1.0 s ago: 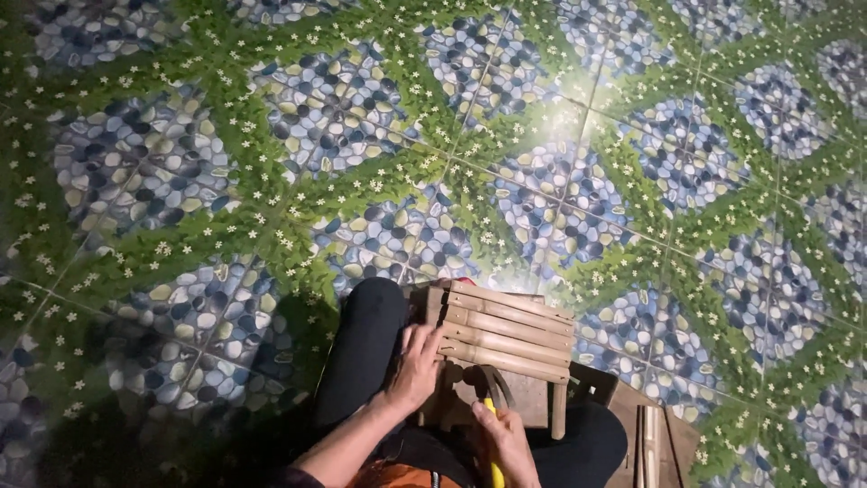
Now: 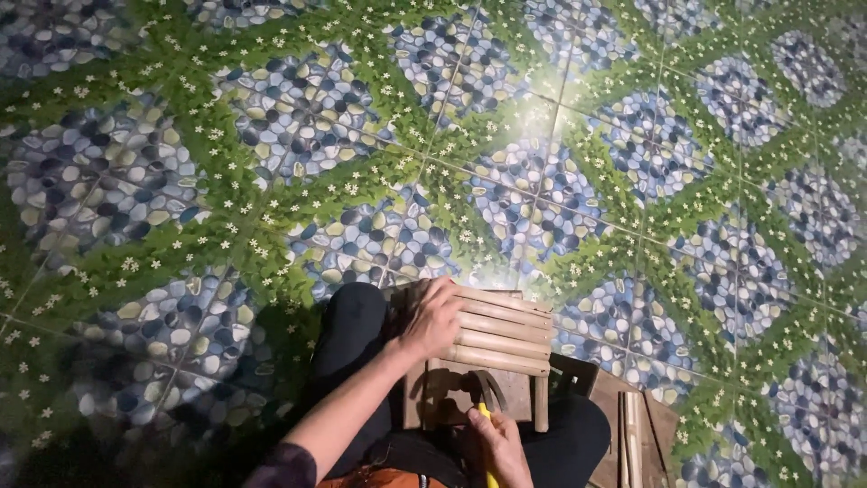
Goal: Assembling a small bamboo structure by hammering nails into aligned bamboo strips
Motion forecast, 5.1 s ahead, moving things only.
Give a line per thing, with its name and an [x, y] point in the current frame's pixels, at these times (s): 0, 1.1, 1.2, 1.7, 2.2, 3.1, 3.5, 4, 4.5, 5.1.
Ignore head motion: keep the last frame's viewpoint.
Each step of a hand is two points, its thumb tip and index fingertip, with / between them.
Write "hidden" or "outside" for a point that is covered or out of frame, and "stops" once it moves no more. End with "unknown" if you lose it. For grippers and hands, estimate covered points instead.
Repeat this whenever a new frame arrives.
bamboo slat panel: [493, 335] [469, 308] [467, 311] [449, 329] stops
claw hammer with yellow handle: [484, 409] [516, 414] [527, 416] [548, 414] [525, 414] [532, 427] [518, 424] [512, 425] [519, 426] [521, 429]
left hand: [457, 313]/[463, 309] [434, 292]/[429, 293] [427, 300]/[423, 300] [409, 330]/[406, 327] [415, 345]/[410, 341] [503, 358]/[511, 319] [494, 351]/[510, 320] [493, 350]/[507, 318] stops
right hand: [472, 408]/[486, 429] [504, 414]/[510, 434] [514, 413]/[512, 430] [539, 411]/[526, 413] [513, 412]/[518, 431] [519, 419]/[525, 451] [499, 417]/[502, 452] [497, 419]/[506, 459] stops

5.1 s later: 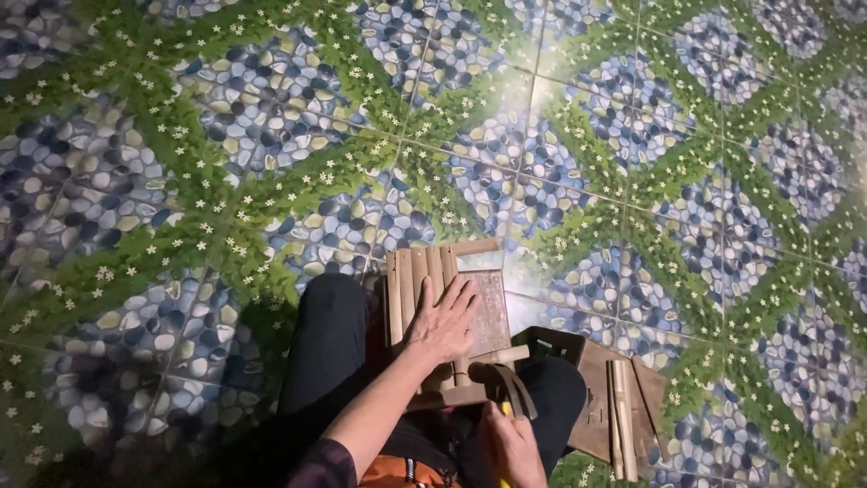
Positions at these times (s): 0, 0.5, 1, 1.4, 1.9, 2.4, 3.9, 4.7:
right hand: [486, 402]/[493, 437] [484, 402]/[485, 425] [481, 398]/[483, 434] [481, 397]/[484, 431] [484, 400]/[484, 445] [484, 400]/[480, 417] [474, 405]/[468, 405] [476, 408]/[487, 421]

